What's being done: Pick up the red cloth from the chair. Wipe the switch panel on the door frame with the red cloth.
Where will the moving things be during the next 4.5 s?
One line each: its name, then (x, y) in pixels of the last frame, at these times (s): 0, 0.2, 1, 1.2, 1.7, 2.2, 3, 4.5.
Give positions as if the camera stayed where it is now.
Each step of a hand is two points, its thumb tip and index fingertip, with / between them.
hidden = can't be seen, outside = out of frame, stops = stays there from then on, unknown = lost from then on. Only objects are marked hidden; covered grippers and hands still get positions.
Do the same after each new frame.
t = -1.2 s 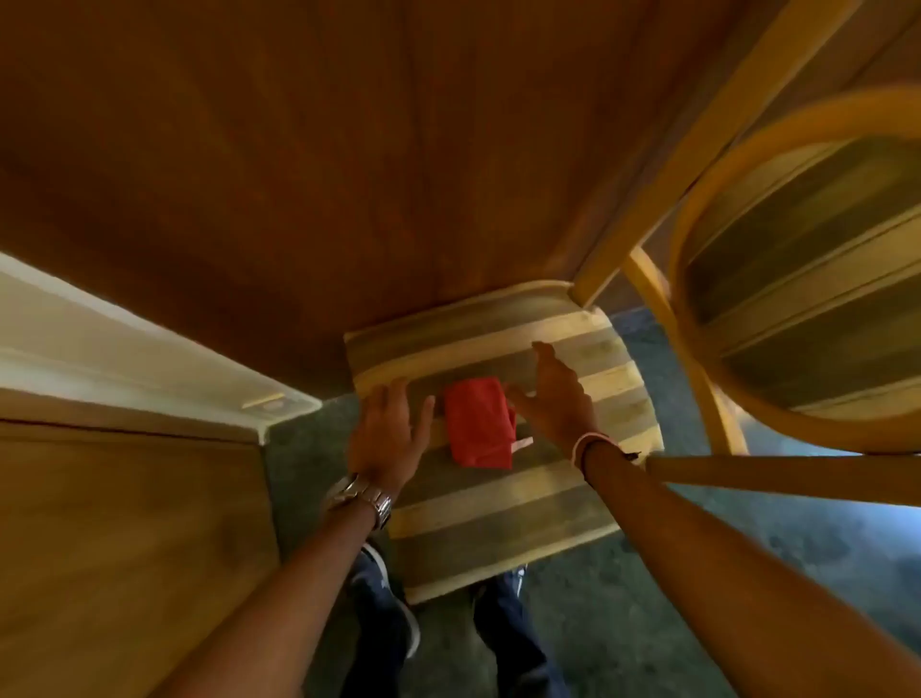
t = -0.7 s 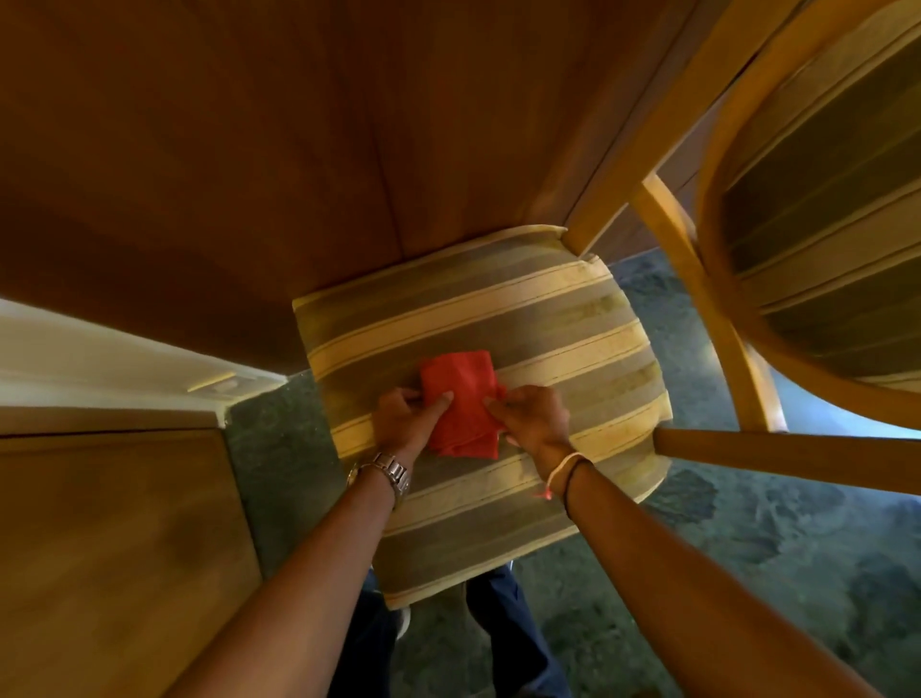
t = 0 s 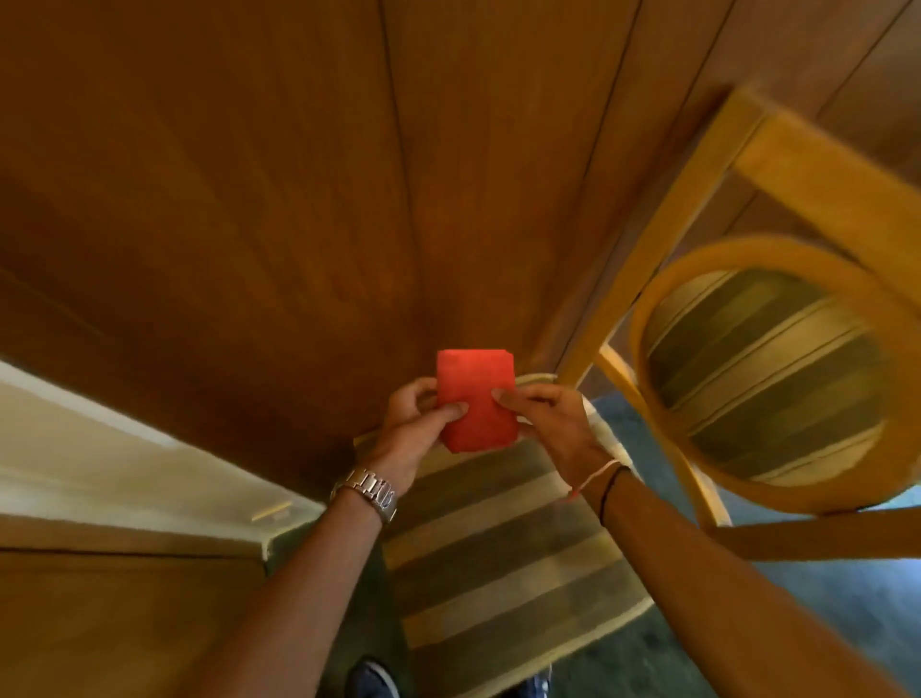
folded red cloth: (476, 399) (465, 262) hidden hidden hidden hidden hidden hidden
left hand: (468, 409)/(455, 389) (450, 289)/(442, 258) unknown
right hand: (493, 398)/(498, 405) (487, 269)/(506, 277) unknown

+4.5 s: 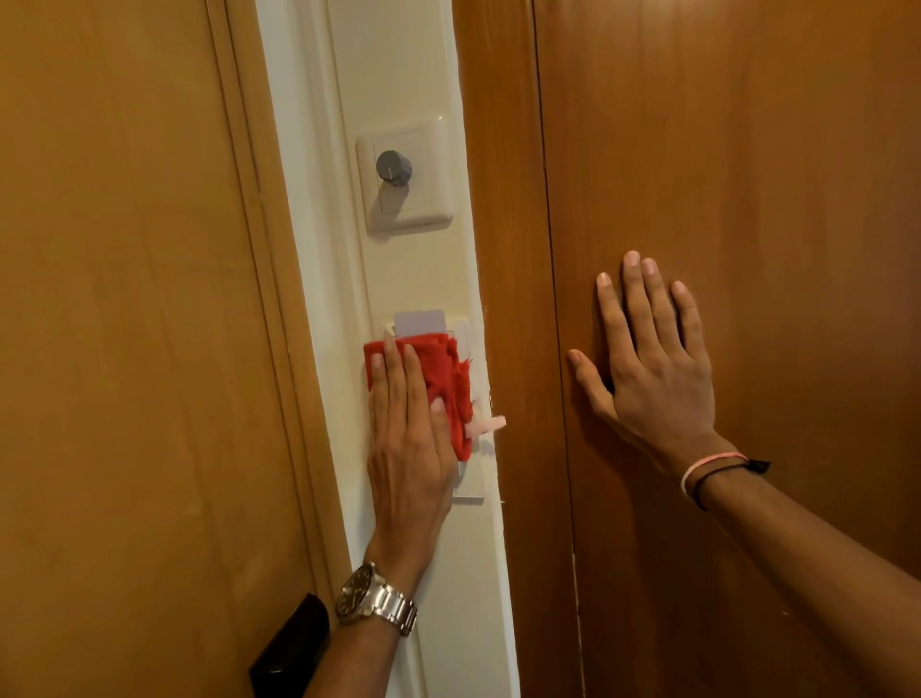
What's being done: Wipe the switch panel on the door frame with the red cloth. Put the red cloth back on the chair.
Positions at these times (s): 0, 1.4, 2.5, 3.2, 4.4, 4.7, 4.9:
folded red cloth: (420, 393) (449, 424) (457, 408) (451, 400) (596, 417) (770, 513) (859, 628)
left hand: (434, 398)/(400, 353) (477, 435)/(446, 387) (473, 421)/(439, 371) (475, 409)/(437, 362) (576, 410)/(569, 385) (746, 493)/(745, 458) (859, 624)/(824, 572)
right hand: (578, 345)/(615, 270) (578, 346)/(615, 270) (578, 344)/(617, 270) (578, 345)/(613, 272) (635, 388)/(628, 389) (797, 532)/(814, 448) (889, 654)/(904, 560)

